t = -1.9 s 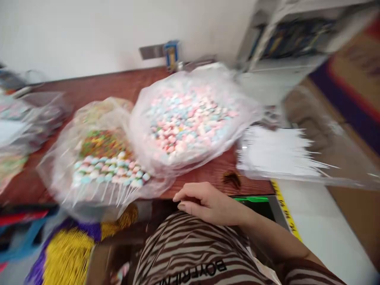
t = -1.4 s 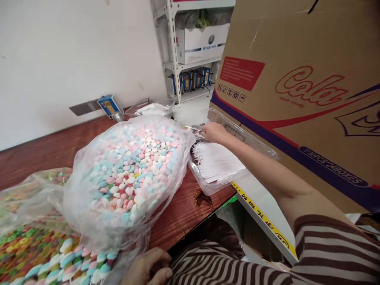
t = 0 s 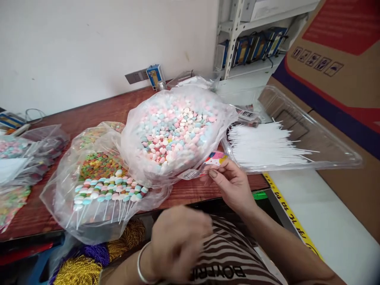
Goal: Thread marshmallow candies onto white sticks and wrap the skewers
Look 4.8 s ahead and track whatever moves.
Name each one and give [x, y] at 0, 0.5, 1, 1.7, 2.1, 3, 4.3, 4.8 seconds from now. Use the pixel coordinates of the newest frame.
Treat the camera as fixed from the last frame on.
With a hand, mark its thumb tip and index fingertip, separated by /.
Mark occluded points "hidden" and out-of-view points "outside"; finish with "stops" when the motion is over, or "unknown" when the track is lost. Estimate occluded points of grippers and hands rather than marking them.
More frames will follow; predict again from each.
clear printed candy wrapper: [205, 165] [174, 183] [168, 187] [162, 185] [160, 186] [157, 187] [155, 188] [146, 194]
right hand: [211, 171]/[212, 172] [185, 189]/[187, 181] [173, 187]/[177, 185] [171, 182]/[175, 185] [173, 180]/[170, 177] [163, 187]/[167, 192] [170, 182]/[166, 182] unknown

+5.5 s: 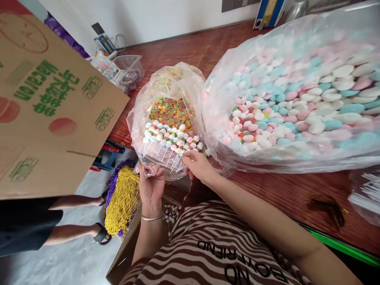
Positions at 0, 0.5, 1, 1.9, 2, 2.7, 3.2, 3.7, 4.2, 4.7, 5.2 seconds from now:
clear printed candy wrapper: [150, 170] [164, 159] [172, 155] [201, 153] [202, 154] [209, 152] [211, 154] [212, 154] [209, 151] [214, 152] [216, 152]
pastel marshmallow skewer: [194, 146] [191, 145] [207, 150] [246, 179] [246, 181] [259, 178] [255, 184] [259, 182] [257, 182] [258, 179] [265, 179]
left hand: [139, 165]/[145, 171] [151, 150]/[156, 158] [162, 146]/[166, 154] [197, 149]/[194, 152] [198, 150]/[195, 153] [206, 145]/[205, 149] [209, 147]/[207, 151] [211, 148]/[208, 153] [208, 149]/[206, 151] [221, 150]/[219, 151] [223, 150]/[219, 150]
right hand: [181, 158]/[180, 160] [175, 151]/[178, 157] [227, 171]/[219, 174] [298, 220]/[282, 210] [300, 221]/[285, 221] [315, 218]/[295, 216] [311, 228]/[297, 220] [318, 225]/[300, 222] [320, 221]/[302, 226] [313, 217]/[297, 217] [324, 222]/[303, 217]

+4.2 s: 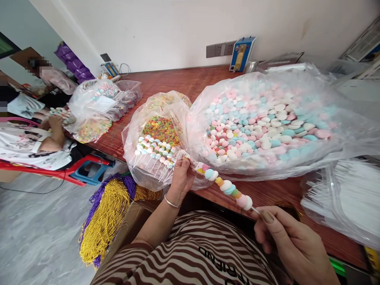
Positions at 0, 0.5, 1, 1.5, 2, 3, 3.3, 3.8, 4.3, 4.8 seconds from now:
clear printed candy wrapper: [189, 161] [192, 161] [194, 161] [198, 163] [205, 165] [207, 162] [210, 162] [216, 160] [219, 161] [217, 167]
pastel marshmallow skewer: [226, 187] [227, 185] [232, 184] [228, 187] [226, 185] [223, 184] [224, 184] [222, 177] [223, 171] [218, 173]
left hand: [188, 158]/[188, 161] [196, 159]/[197, 161] [198, 159]/[198, 160] [201, 162]/[201, 166] [210, 164]/[208, 160] [210, 151]/[214, 145] [222, 153]/[221, 152] [226, 158]/[227, 158] [230, 162]/[232, 161] [218, 152]/[220, 143]
right hand: [262, 212]/[255, 220] [258, 209]/[253, 213] [265, 212]/[257, 213] [259, 218]/[253, 219] [255, 211]/[249, 210] [244, 203]/[236, 211] [238, 205]/[234, 210] [236, 196]/[230, 207] [236, 199]/[232, 200] [239, 202]/[234, 207]

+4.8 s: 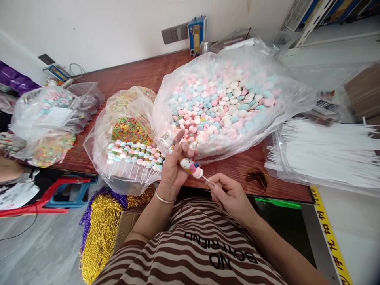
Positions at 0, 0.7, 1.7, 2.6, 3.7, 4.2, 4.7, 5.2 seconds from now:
clear printed candy wrapper: [182, 157] [187, 157] [203, 151] [197, 152] [196, 152] [203, 155] [233, 167] [235, 170]
pastel marshmallow skewer: [186, 162] [190, 161] [204, 153] [198, 154] [196, 153] [203, 156] [232, 167] [234, 170]
gold twist tie: hidden hidden hidden hidden hidden [255, 180] [232, 176] [219, 174]
left hand: [177, 142]/[182, 132] [184, 141]/[191, 143] unknown
right hand: [210, 183]/[208, 189] [208, 177]/[206, 189] [209, 174]/[206, 177] [214, 172]/[210, 170] [262, 190]/[258, 187] [259, 183]/[255, 183] [236, 181]/[233, 183] [227, 172]/[225, 181]

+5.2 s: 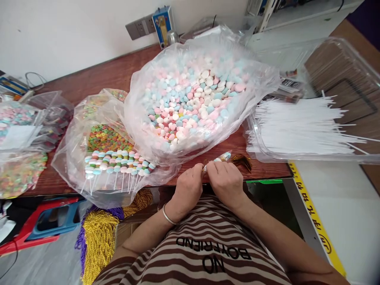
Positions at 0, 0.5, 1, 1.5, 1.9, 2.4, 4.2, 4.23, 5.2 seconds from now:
clear printed candy wrapper: [218, 161] [220, 160] [218, 149] [225, 154] [211, 148] [220, 168] hidden hidden hidden
pastel marshmallow skewer: [217, 162] [219, 161] [216, 152] [222, 156] [210, 150] [218, 168] hidden hidden hidden
left hand: [200, 173]/[204, 169] [200, 176]/[206, 161] [204, 164]/[205, 164] [204, 167]/[208, 164] [201, 165]/[206, 162] [201, 164]/[204, 158] [203, 218]/[205, 189] [196, 211]/[196, 189] unknown
right hand: [211, 164]/[210, 173] [208, 169]/[207, 176] [207, 167]/[208, 171] [206, 168]/[205, 171] [205, 168]/[204, 172] [205, 170]/[206, 175] [169, 180]/[171, 187] [164, 182]/[166, 190] [232, 183]/[229, 189]

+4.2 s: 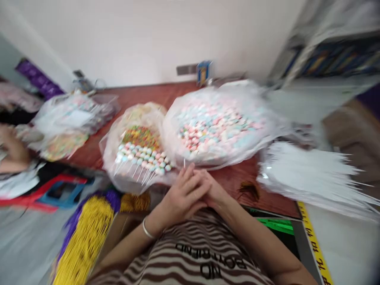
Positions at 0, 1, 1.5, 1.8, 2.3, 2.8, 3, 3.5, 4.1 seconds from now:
clear printed candy wrapper: hidden hidden [297, 122] [283, 116] [281, 130] [194, 169] [192, 169] [194, 168] [198, 168]
right hand: [185, 176]/[184, 184] [239, 199]/[235, 205] [302, 128]/[302, 129] [275, 123]/[279, 121] [271, 129]/[266, 137] [208, 170]/[209, 172] [203, 172]/[205, 170] [205, 171]/[207, 179] [209, 169]/[212, 181]

